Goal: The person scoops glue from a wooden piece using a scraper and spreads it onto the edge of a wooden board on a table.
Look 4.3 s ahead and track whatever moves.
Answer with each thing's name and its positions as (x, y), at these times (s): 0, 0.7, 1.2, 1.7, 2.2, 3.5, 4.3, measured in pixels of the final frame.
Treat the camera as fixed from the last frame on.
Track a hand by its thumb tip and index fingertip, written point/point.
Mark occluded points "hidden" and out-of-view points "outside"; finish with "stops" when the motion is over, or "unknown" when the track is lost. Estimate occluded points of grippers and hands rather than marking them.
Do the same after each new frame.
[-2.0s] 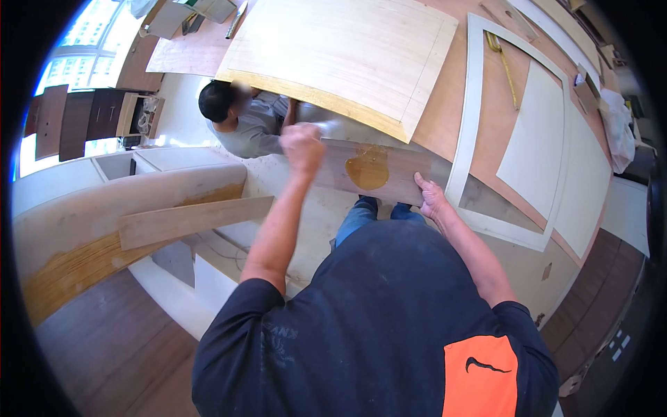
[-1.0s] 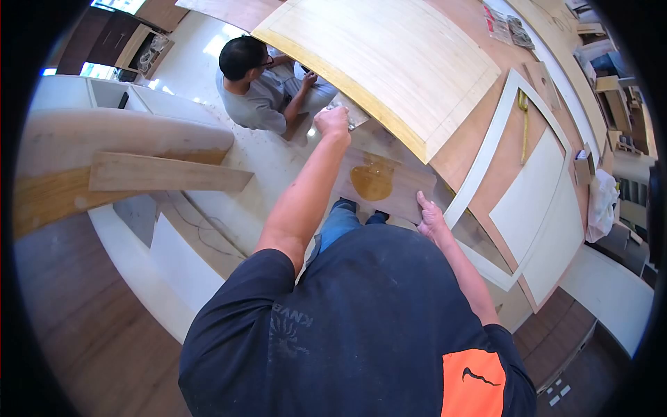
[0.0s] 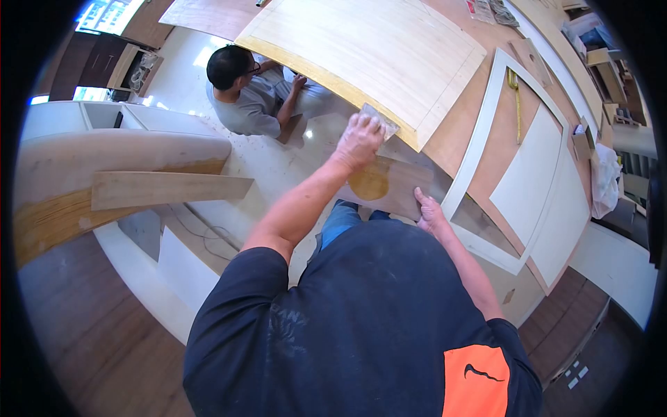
metal glue scraper: (379, 122) (345, 114) (369, 124) (411, 142) (405, 153) (270, 63) (276, 58)
small brown wooden piece with glue: (377, 182) (373, 184) (378, 187) (382, 187) (384, 192) (338, 148) (314, 136)
left hand: (378, 139)/(383, 128) (353, 127)/(354, 120) (382, 142)/(382, 134) (418, 164)/(421, 151) (413, 173)/(414, 166) (266, 78)/(273, 65) (271, 74)/(277, 60)
right hand: (415, 188)/(410, 188) (416, 190)/(413, 192) (415, 192)/(409, 193) (419, 192)/(411, 192) (419, 193)/(411, 192) (380, 160)/(377, 162) (348, 153)/(352, 157)

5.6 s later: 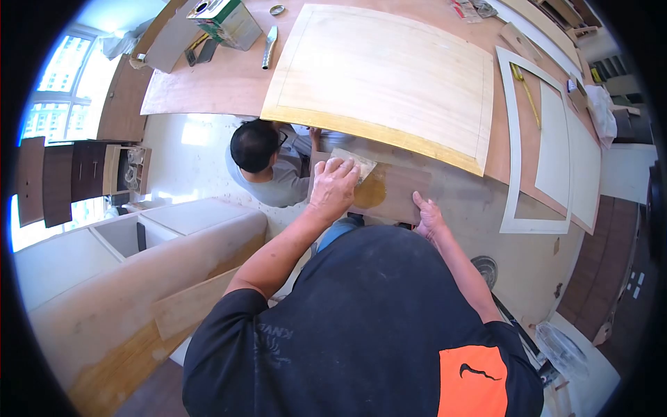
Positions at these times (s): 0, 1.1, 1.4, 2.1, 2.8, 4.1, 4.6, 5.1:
metal glue scraper: (353, 165) (324, 127) (324, 121) (320, 129) (324, 123) (325, 127) (335, 133) (344, 127)
small brown wooden piece with glue: (373, 191) (355, 178) (355, 176) (353, 174) (352, 177) (352, 180) (357, 180) (362, 179)
left hand: (351, 181)/(357, 167) (324, 144)/(329, 129) (325, 139)/(328, 124) (321, 147)/(322, 131) (326, 143)/(327, 127) (326, 145)/(328, 129) (337, 151)/(340, 136) (344, 147)/(348, 131)
right hand: (415, 191)/(413, 190) (393, 176)/(406, 183) (393, 175)/(406, 183) (391, 174)/(393, 176) (390, 175)/(400, 181) (393, 178)/(394, 179) (397, 181)/(398, 184) (403, 184)/(403, 185)

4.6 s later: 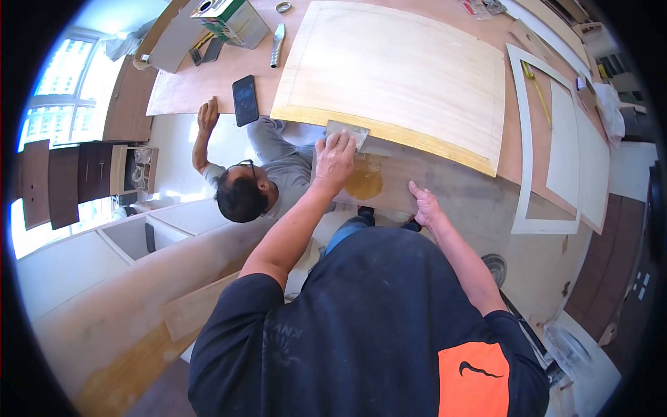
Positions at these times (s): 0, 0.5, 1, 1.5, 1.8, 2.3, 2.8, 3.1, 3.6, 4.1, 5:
metal glue scraper: (348, 133) (357, 127) (363, 136) (398, 152) (409, 153) (477, 170) (515, 167) (522, 165) (506, 170) (501, 177) (497, 187)
small brown wooden piece with glue: (370, 180) (375, 179) (382, 184) (398, 181) (406, 183) (440, 197) (480, 225) (529, 219) (560, 175) (550, 177) (557, 175)
left hand: (350, 152)/(353, 137) (358, 148)/(361, 131) (364, 154)/(368, 140) (394, 166)/(399, 158) (411, 171)/(410, 165) (473, 188)/(474, 180) (513, 169)/(511, 164) (521, 160)/(522, 158) (505, 165)/(505, 159) (501, 170)/(498, 165) (495, 180)/(496, 172)
right hand: (410, 182)/(411, 184) (417, 184)/(416, 185) (423, 189)/(422, 190) (435, 191)/(428, 188) (444, 193)/(436, 192) (476, 207)/(465, 204) (518, 241)/(509, 235) (549, 251)/(542, 242) (562, 207)/(554, 202) (554, 213)/(545, 208) (563, 214)/(553, 210)

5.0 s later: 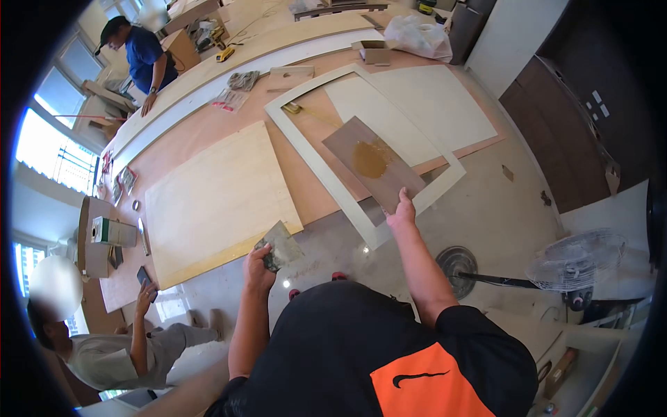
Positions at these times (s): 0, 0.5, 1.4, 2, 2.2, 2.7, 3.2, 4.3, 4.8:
metal glue scraper: (279, 246) (279, 242) (216, 272) (170, 269) (163, 268) (164, 257) (181, 227) (230, 209) (219, 275)
small brown wooden piece with glue: (372, 162) (329, 201) (265, 166) (191, 143) stops
white rectangular cut-out frame: (367, 146) (367, 146) (367, 146) (367, 146) (367, 146) (367, 146) (363, 136) (383, 126) (375, 120)
left hand: (268, 245)/(270, 236) (269, 242)/(273, 231) (205, 276)/(209, 268) (163, 273)/(166, 264) (157, 272)/(161, 264) (156, 261)/(160, 254) (171, 231)/(175, 220) (219, 210)/(224, 201) (210, 283)/(209, 276)
right hand: (405, 185)/(400, 190) (371, 217)/(366, 218) (302, 165)/(304, 164) (206, 129)/(214, 126) (203, 128)/(213, 124) (223, 129)/(228, 116) (330, 205)/(345, 187) (411, 189)/(409, 169) (301, 158)/(298, 141)

